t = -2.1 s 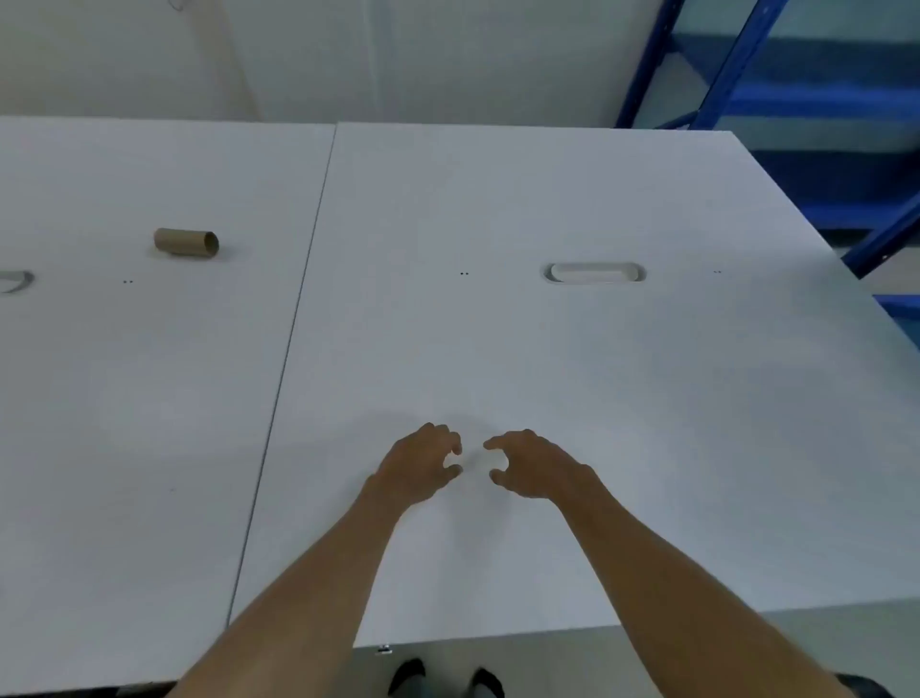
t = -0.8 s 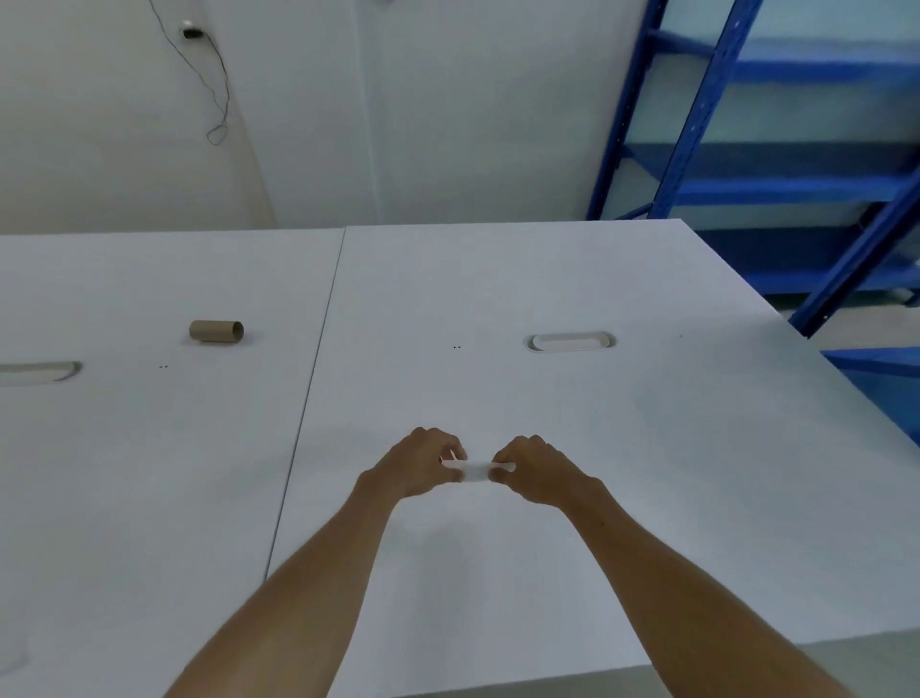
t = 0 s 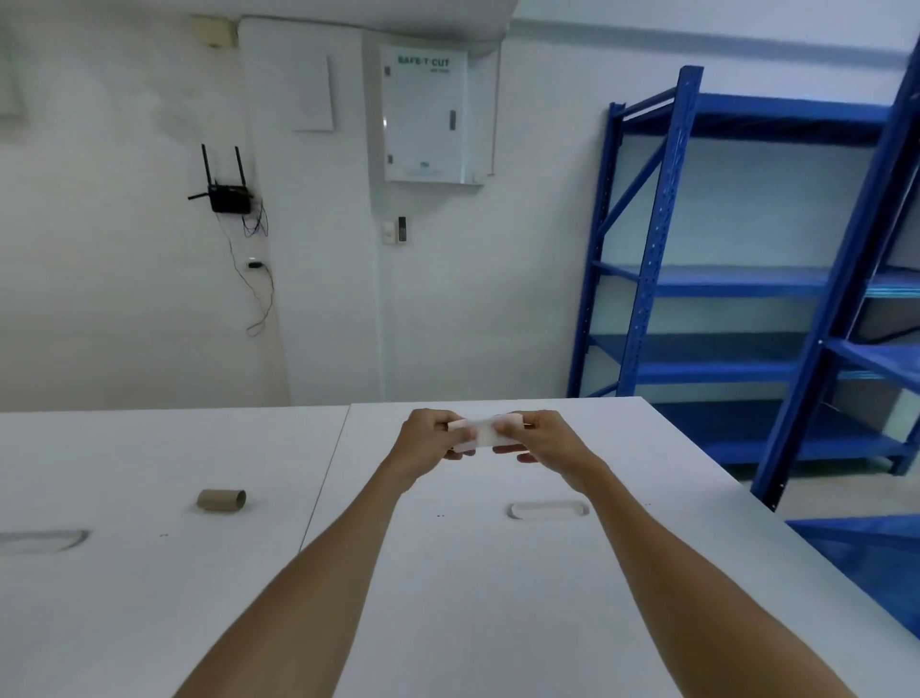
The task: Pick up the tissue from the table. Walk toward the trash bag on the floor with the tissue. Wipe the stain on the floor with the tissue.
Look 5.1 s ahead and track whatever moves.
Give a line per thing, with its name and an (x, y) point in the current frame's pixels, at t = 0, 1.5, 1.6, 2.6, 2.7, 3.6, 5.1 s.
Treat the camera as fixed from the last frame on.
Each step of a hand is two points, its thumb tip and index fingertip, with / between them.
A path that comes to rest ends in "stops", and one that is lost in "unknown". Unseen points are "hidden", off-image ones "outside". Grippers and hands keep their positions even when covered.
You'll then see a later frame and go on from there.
white tissue: (484, 430) outside outside hidden hidden hidden outside
left hand: (477, 433)/(472, 436) outside outside unknown
right hand: (498, 424)/(492, 429) outside outside unknown

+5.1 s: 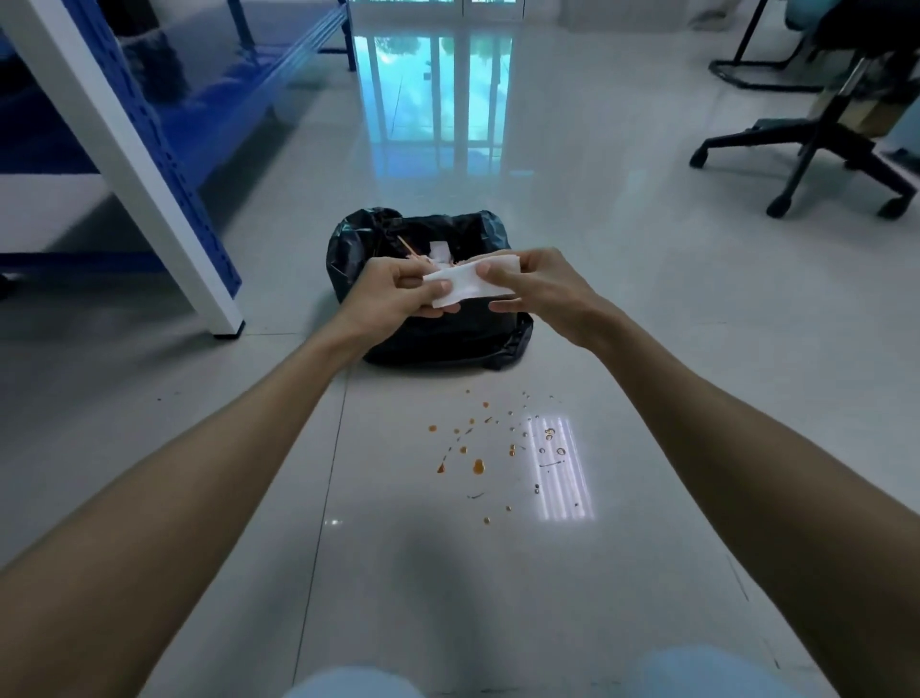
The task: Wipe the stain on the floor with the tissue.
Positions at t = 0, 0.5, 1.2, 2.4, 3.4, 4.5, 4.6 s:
white tissue: (471, 279) (510, 311) (575, 428) (443, 425) (441, 439) (525, 463) (485, 461)
left hand: (447, 286)/(450, 278) (455, 317)/(451, 301) (409, 462)/(400, 430) (404, 463)/(400, 430) (400, 471)/(398, 439) (409, 489)/(403, 454) (408, 489)/(403, 455)
right hand: (480, 266)/(469, 265) (527, 306)/(515, 303) (580, 469)/(574, 446) (450, 465)/(445, 437) (436, 484)/(437, 455) (508, 496)/(512, 476) (470, 504)/(473, 479)

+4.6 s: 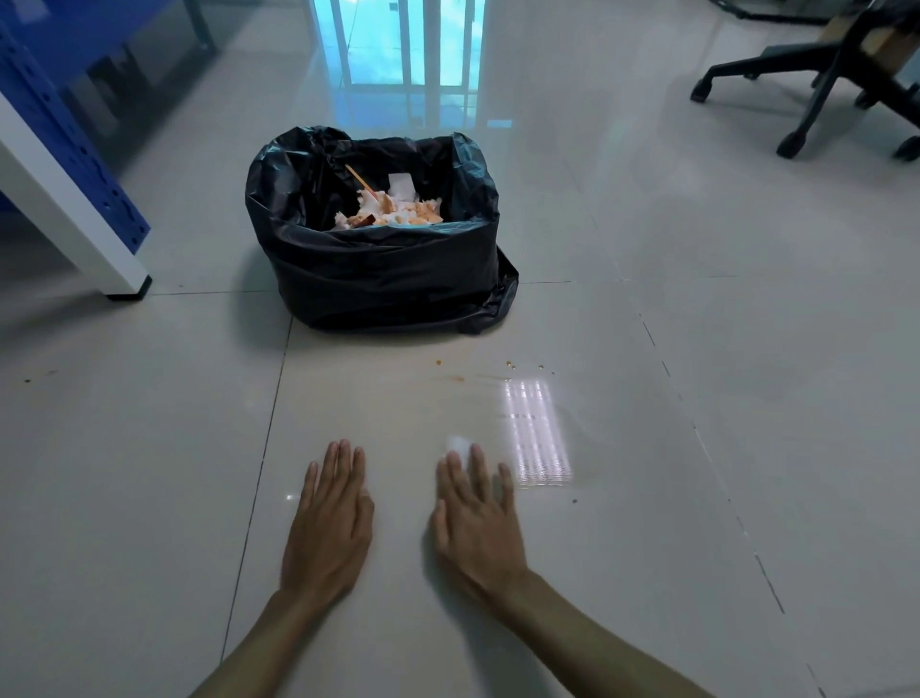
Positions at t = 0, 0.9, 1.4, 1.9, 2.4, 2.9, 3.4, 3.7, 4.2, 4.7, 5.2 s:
white tissue: (460, 450) (569, 479) (423, 455) (587, 387) (434, 342) (480, 362) (531, 371) (382, 409) (583, 403) (577, 422) (587, 409)
left hand: (360, 492)/(354, 447) (359, 493)/(353, 447) (361, 491)/(354, 447) (353, 422)/(349, 388) (349, 411)/(348, 376) (348, 411)/(350, 377) (349, 445)/(341, 405) (346, 463)/(340, 421) (347, 462)/(338, 423) (352, 460)/(342, 421) (354, 461)/(346, 421)
right hand: (440, 508)/(445, 472) (532, 526)/(560, 499) (389, 539)/(416, 478) (546, 428)/(582, 383) (394, 381)/(424, 341) (462, 402)/(474, 382) (487, 402)/(525, 368) (353, 468)/(372, 414) (558, 437)/(572, 400) (583, 411)/(581, 414) (581, 429)/(574, 425)

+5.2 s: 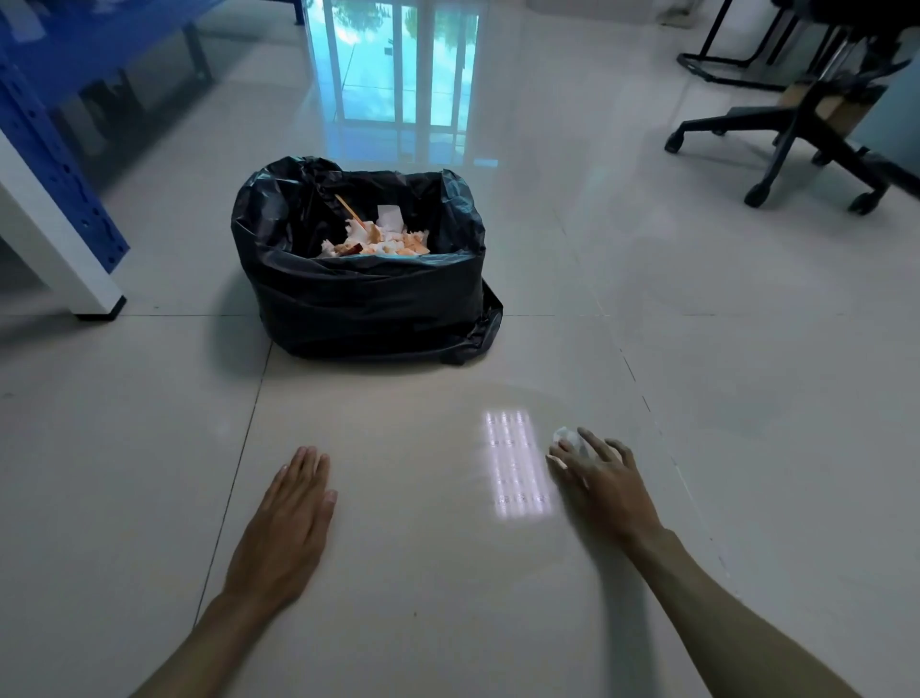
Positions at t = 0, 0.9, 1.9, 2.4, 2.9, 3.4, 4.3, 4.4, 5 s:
white tissue: (569, 443) (418, 415) (335, 510) (586, 481) (399, 544) (531, 531) (422, 551) (409, 553) (586, 454)
left hand: (329, 496)/(322, 453) (315, 487)/(314, 446) (311, 517)/(301, 473) (316, 520)/(300, 476) (320, 533)/(302, 484) (327, 564)/(309, 510) (324, 562)/(311, 510) (324, 561)/(310, 512) (322, 487)/(301, 445)
right hand: (563, 464)/(556, 460) (385, 456)/(410, 418) (329, 568)/(332, 520) (561, 510)/(584, 490) (407, 595)/(403, 552) (493, 575)/(525, 539) (483, 578)/(525, 536) (374, 640)/(414, 570) (548, 473)/(590, 448)

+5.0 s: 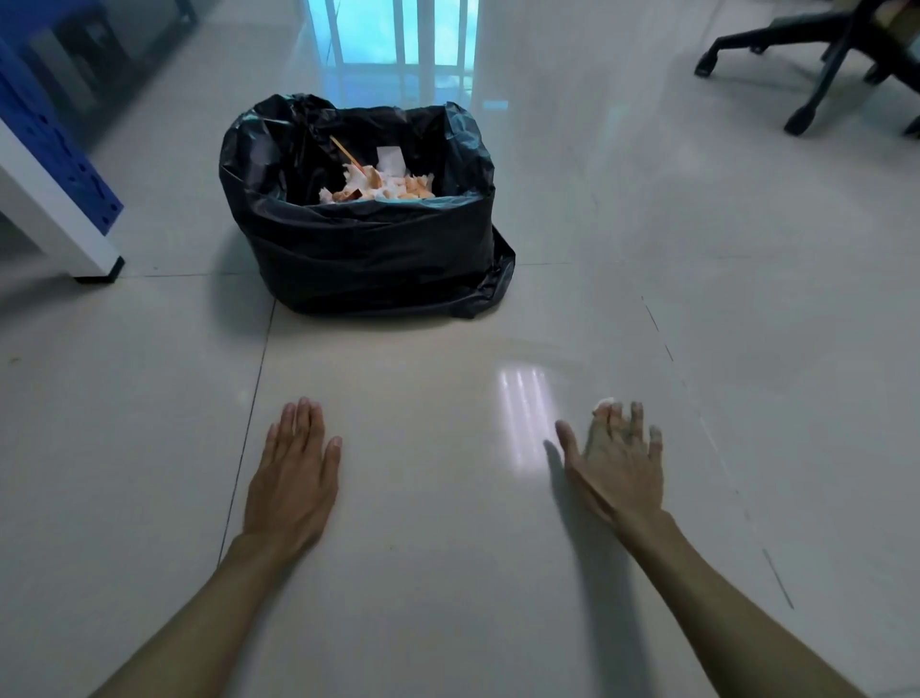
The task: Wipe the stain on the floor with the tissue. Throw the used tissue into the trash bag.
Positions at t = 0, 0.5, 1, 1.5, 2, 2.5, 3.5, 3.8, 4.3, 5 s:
white tissue: (605, 407) (375, 437) (561, 350) (364, 351) (568, 351) (388, 406) (424, 405) (429, 408) (422, 402) (431, 101)
left hand: (332, 444)/(310, 403) (335, 432)/(320, 393) (332, 402)/(320, 372) (322, 402)/(309, 371) (323, 409)/(310, 375) (323, 435)/(319, 397) (339, 452)/(334, 411) (348, 396)/(341, 364) (346, 210)/(329, 172) (360, 250)/(336, 225)
right hand: (565, 426)/(610, 401) (375, 486)/(384, 442) (522, 371)/(563, 346) (367, 389)/(373, 360) (533, 369)/(572, 349) (398, 450)/(396, 416) (450, 420)/(434, 420) (450, 443)/(438, 416) (437, 451)/(426, 422) (429, 101)/(425, 94)

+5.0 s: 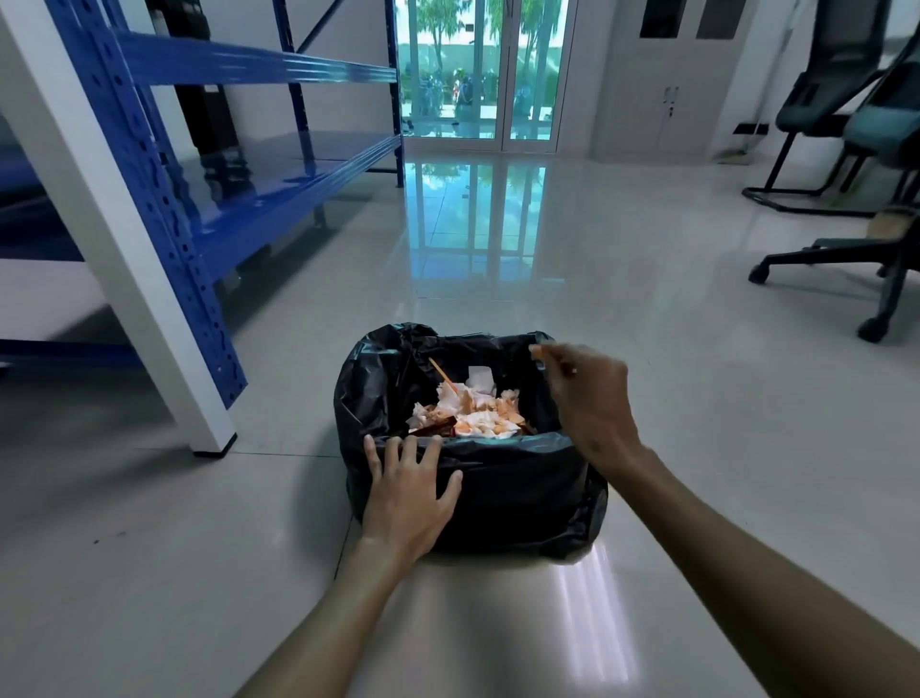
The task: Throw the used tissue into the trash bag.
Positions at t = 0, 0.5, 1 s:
white tissue: (539, 354) (504, 399) hidden
left hand: (459, 469)/(436, 437) (464, 481)/(435, 440) (454, 483)/(432, 405)
right hand: (538, 355)/(534, 348) (509, 408)/(507, 390) (544, 417)/(540, 385)

